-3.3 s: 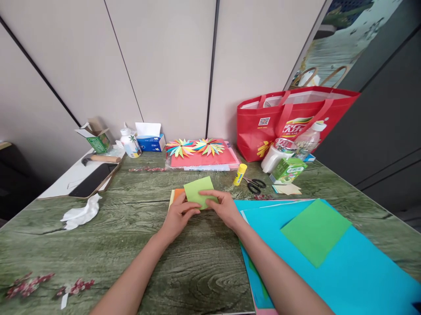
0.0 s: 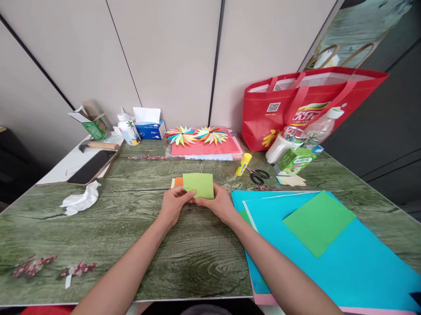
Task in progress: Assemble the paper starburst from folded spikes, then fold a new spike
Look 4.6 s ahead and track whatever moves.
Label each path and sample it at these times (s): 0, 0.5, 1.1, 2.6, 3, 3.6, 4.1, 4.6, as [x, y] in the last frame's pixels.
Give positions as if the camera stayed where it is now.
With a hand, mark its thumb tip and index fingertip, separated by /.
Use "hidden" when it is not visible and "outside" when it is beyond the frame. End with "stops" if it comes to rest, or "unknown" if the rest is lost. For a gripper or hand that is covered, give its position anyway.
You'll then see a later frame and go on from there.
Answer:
small lime green paper square: [199, 186] [198, 185] [200, 187] [201, 184] [203, 182] [190, 180] [192, 180] [196, 179]
left hand: [196, 193]/[195, 193] [197, 192]/[194, 194] [198, 195]/[195, 198] [196, 195]/[194, 187] [182, 182]/[176, 178] [190, 187]/[189, 187] [189, 185]/[187, 185] [194, 189]/[194, 183]
right hand: [196, 201]/[198, 187] [197, 201]/[198, 190] [195, 198]/[197, 193] [198, 199]/[199, 192] [201, 197]/[202, 190] [203, 192]/[208, 187] [202, 197]/[195, 190] [198, 193]/[200, 193]

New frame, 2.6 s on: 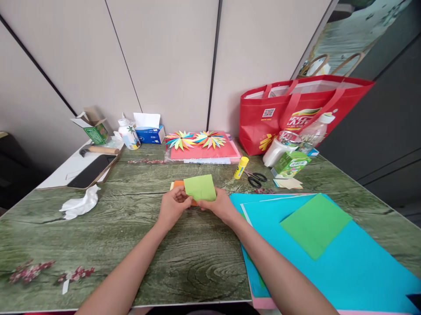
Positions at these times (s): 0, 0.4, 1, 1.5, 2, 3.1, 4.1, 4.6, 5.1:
small lime green paper square: [200, 187] [202, 185] [189, 184] [191, 184] [195, 183] [206, 177] stops
left hand: [195, 198]/[193, 191] [181, 186]/[175, 181] [189, 191]/[188, 191] [188, 189]/[186, 189] [193, 192]/[193, 187] unknown
right hand: [197, 203]/[198, 196] [199, 201]/[200, 193] [201, 195]/[207, 190] [201, 200]/[194, 194] [197, 197]/[198, 196] [205, 187]/[208, 185] stops

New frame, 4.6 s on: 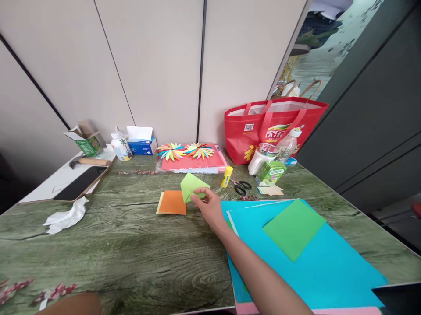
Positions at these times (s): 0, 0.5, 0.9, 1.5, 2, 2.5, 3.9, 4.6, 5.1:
small lime green paper square: [193, 186] [194, 185] [188, 190] [187, 194] [188, 195] [187, 195] [184, 195] stops
right hand: [193, 196]/[195, 194] [193, 195]/[196, 193] [189, 202]/[193, 195] [188, 202]/[200, 182] [188, 204]/[191, 194] [188, 203]/[191, 195] [190, 202]/[192, 198] stops

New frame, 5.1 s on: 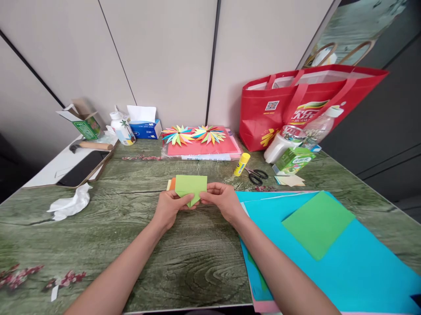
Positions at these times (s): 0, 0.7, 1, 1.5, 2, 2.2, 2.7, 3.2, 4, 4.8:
left hand: [195, 196]/[195, 193] [195, 195]/[194, 191] [195, 195]/[194, 193] [196, 196]/[196, 194] [196, 197]/[196, 193] [196, 197]/[195, 193] [195, 197]/[194, 195] [195, 197]/[195, 193] [197, 199]/[197, 195] [201, 206]/[200, 203]

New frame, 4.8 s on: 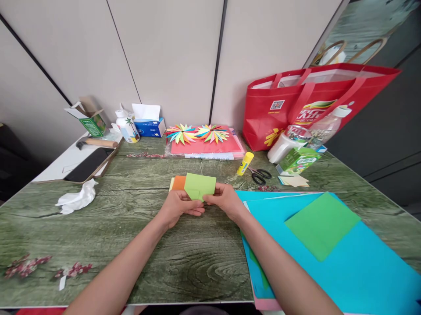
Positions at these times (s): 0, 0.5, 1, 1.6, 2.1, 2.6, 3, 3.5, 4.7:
left hand: [204, 204]/[203, 201] [202, 195]/[199, 200] [202, 198]/[200, 204] [202, 194]/[198, 200] [202, 195]/[199, 199] [202, 195]/[198, 201] [203, 196]/[197, 202] [203, 197]/[196, 204] [205, 202]/[203, 205]

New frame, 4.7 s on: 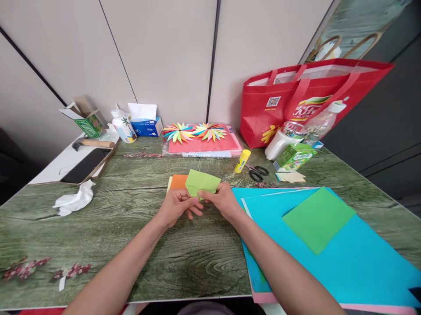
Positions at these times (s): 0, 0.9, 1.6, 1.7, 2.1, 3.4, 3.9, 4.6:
small lime green paper square: [201, 184] [200, 185] [195, 180] [196, 181] [192, 179] [196, 183] [199, 179] [197, 184]
left hand: [203, 199]/[201, 203] [203, 198]/[205, 204] [199, 194]/[201, 199] [200, 195]/[202, 200] [198, 193]/[201, 197] [196, 195]/[195, 190] [199, 192]/[198, 196] [190, 184]/[189, 186]
right hand: [199, 193]/[200, 192] [200, 199]/[196, 187] [206, 193]/[206, 180] [206, 192]/[207, 180] [204, 188]/[203, 183] [198, 198]/[197, 193] [198, 195]/[197, 191] [203, 186]/[210, 180]

